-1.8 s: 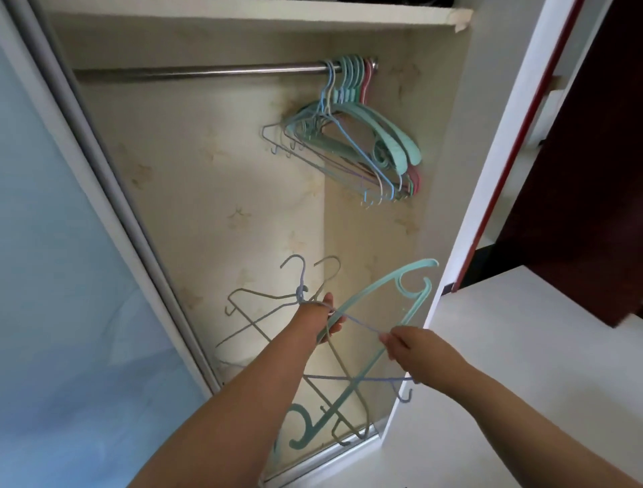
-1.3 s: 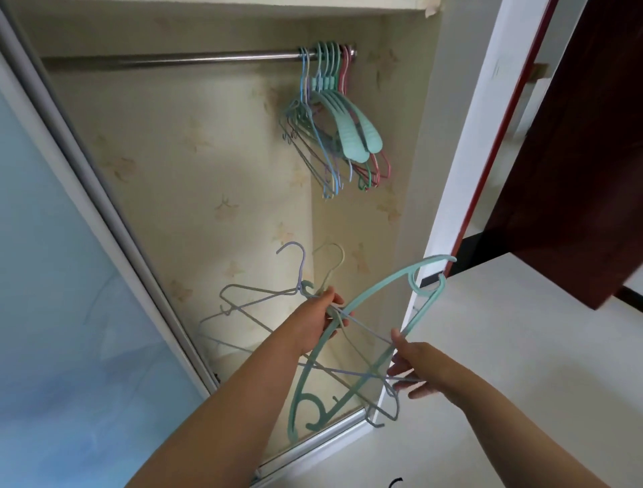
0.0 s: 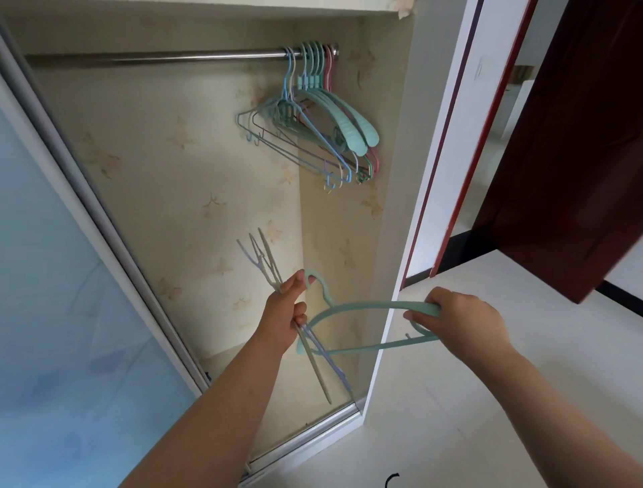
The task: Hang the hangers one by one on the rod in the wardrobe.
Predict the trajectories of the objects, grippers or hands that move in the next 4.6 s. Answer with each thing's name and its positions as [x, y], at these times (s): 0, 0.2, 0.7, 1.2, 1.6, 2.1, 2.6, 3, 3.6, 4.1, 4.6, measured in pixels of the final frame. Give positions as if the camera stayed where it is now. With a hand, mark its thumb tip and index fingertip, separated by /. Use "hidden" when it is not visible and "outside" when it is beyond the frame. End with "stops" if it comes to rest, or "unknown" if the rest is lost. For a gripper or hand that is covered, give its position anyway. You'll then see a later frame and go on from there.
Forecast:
mint green plastic hanger: [364, 324] [359, 323] [349, 290] [285, 126] [283, 117] [289, 121] stops
lavender wire hanger: [296, 317] [291, 312] [281, 307] [256, 284] [252, 280] [246, 271] [266, 271] [264, 270] [256, 278] [263, 287] [277, 359]
cream wire hanger: [296, 327] [294, 330] [276, 315] [257, 288] [244, 283] [262, 284] [254, 320] [249, 284] [270, 268] [265, 287] [267, 269]
left hand: [304, 272]/[308, 273] [307, 277]/[318, 280] [295, 254]/[298, 262] [257, 240]/[257, 244] [244, 244]/[245, 242] [259, 247]/[255, 244] [283, 266]/[285, 270] [269, 271]/[271, 270] [272, 262]/[267, 262] [271, 265]/[274, 281] [254, 255]/[262, 265]
right hand: [406, 308]/[429, 313] [407, 308]/[431, 312] [409, 262]/[420, 278] [320, 127]/[331, 156] [284, 108]/[291, 122] [289, 291]/[305, 310] [333, 267]/[332, 283] [329, 263]/[326, 273] [323, 278]/[322, 288] [313, 305]/[321, 306] [327, 339]/[311, 334]

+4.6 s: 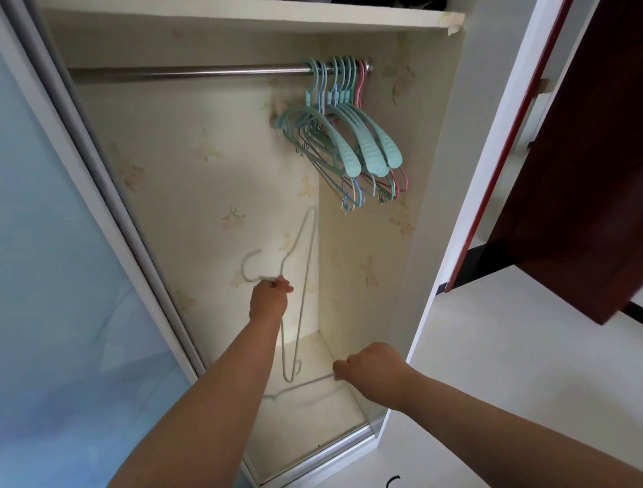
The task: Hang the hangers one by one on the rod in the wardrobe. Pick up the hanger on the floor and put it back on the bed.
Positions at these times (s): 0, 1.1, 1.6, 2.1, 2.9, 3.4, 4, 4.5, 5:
lavender wire hanger: [306, 390] [328, 149] [329, 149] [340, 147] [346, 154] hidden hidden hidden hidden
cream wire hanger: [296, 292] [256, 207] [296, 152] [322, 146] [332, 155] hidden hidden hidden hidden
left hand: [280, 275]/[289, 286] [252, 187]/[260, 176] [301, 118]/[292, 106] [319, 126]/[325, 117] [412, 301]/[412, 280] [546, 458]/[548, 450] outside outside outside
right hand: [359, 369]/[341, 363] [356, 187]/[358, 184] [365, 181]/[358, 180] [371, 180]/[364, 179] [493, 344]/[485, 338] outside outside outside outside

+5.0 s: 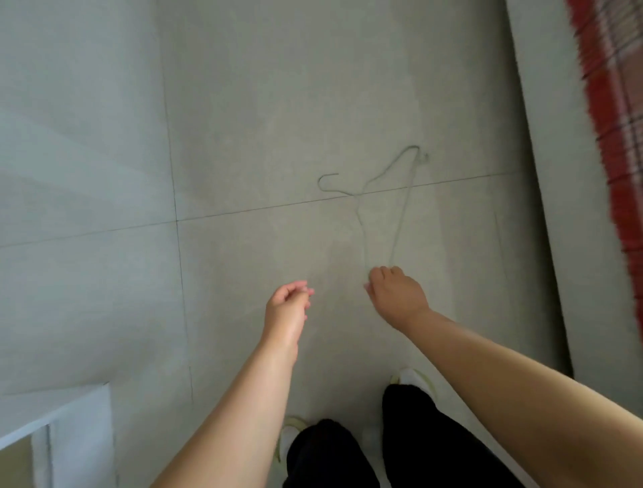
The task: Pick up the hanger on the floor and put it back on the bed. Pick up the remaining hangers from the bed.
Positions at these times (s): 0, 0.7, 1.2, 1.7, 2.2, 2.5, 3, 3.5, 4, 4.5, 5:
white wire hanger: [385, 206] hidden hidden hidden outside outside outside hidden outside hidden hidden

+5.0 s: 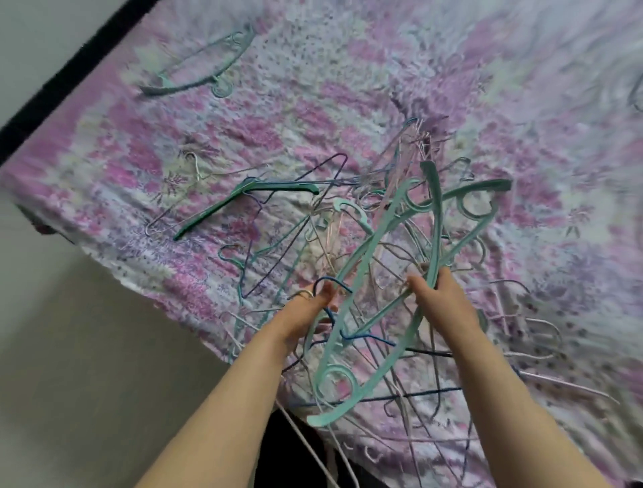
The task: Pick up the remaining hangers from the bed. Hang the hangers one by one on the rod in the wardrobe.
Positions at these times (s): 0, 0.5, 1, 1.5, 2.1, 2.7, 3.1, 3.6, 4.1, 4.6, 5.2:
tangled bunch of assorted hangers: [372, 322] [372, 320] [276, 302] [153, 311] outside outside outside outside outside outside outside
mint green plastic hanger: [394, 297] [414, 293] [276, 293] [120, 280] outside outside hidden hidden hidden hidden hidden
pink wire hanger: hidden [333, 104] outside outside outside hidden hidden hidden hidden hidden hidden
pink wire hanger: hidden [387, 100] outside outside outside hidden hidden hidden hidden hidden hidden
left hand: [333, 278]/[335, 290] [352, 324]/[327, 276] [243, 293]/[239, 285] [75, 272]/[116, 285] outside outside outside unknown
right hand: [404, 272]/[417, 275] [423, 260]/[438, 254] [275, 220]/[297, 190] [211, 304]/[281, 258] [40, 479]/[71, 457] outside outside unknown

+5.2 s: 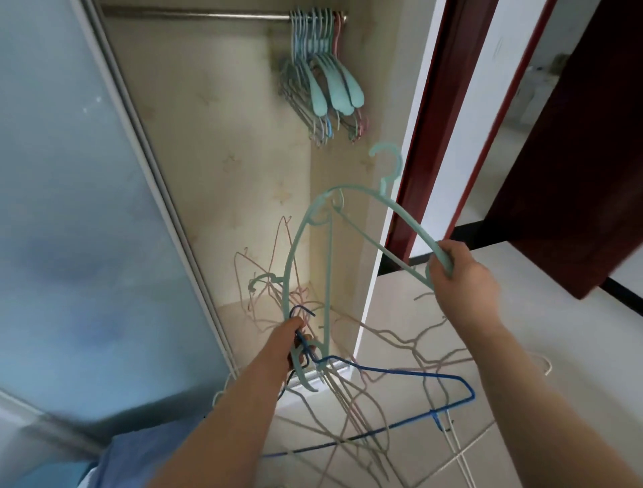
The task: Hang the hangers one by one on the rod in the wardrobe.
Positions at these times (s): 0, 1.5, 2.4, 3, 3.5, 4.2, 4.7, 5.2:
tangled bunch of assorted hangers: [327, 367] [276, 239] [278, 269] [275, 282] [286, 297] [292, 322] stops
mint green plastic hanger: [387, 223] [292, 72] [292, 79] stops
pink wire hanger: [256, 292] [221, 202] [210, 212] [218, 211] [242, 217] [270, 226] [279, 201] [276, 231]
pink wire hanger: [284, 272] hidden [234, 190] [242, 193] [260, 191] [300, 205] [294, 195] [302, 197]
left hand: [305, 324]/[303, 333] [260, 220]/[263, 227] [274, 240]/[272, 244] [275, 241]/[276, 247] [293, 275]/[294, 271] [304, 291]/[303, 287] [308, 285]/[309, 279] [306, 291]/[303, 289]
right hand: [434, 256]/[436, 247] [313, 73]/[313, 52] [265, 174]/[285, 180] [310, 192]/[312, 188] [267, 178]/[278, 157] [279, 251]/[288, 246] [289, 250]/[293, 250] [288, 232]/[294, 240]

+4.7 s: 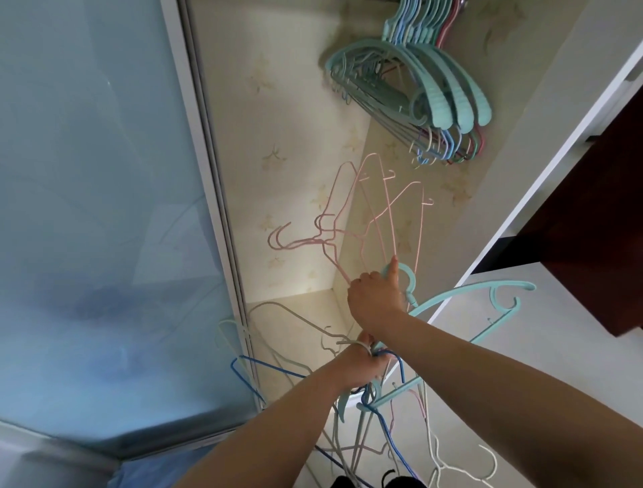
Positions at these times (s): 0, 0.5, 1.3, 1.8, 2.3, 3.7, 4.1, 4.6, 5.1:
tangled bunch of assorted hangers: [362, 392] [358, 390] [360, 385] [357, 382] [359, 383] [349, 322] [335, 323] [335, 326] [331, 329]
pink wire hanger: [352, 231] [343, 268] [351, 270] [339, 253] [326, 294] [367, 91] [365, 111] [360, 105] [360, 105]
pink wire hanger: [372, 226] [382, 230] [369, 258] [349, 250] [336, 276] [398, 77] [378, 102] [389, 92] [388, 97]
left hand: [386, 350]/[381, 335] [381, 355]/[374, 347] [379, 360]/[372, 341] [375, 352]/[374, 300] [379, 347]/[372, 305] [365, 310]/[356, 295] [350, 308]/[341, 294] [346, 305]/[337, 287] [345, 306]/[335, 289]
right hand: [360, 296]/[363, 295] [359, 271]/[366, 282] [404, 252]/[402, 260] [388, 272]/[386, 280] [383, 323]/[373, 311] [408, 108]/[401, 115] [388, 123]/[382, 125] [397, 93]/[391, 98] [409, 121]/[409, 99]

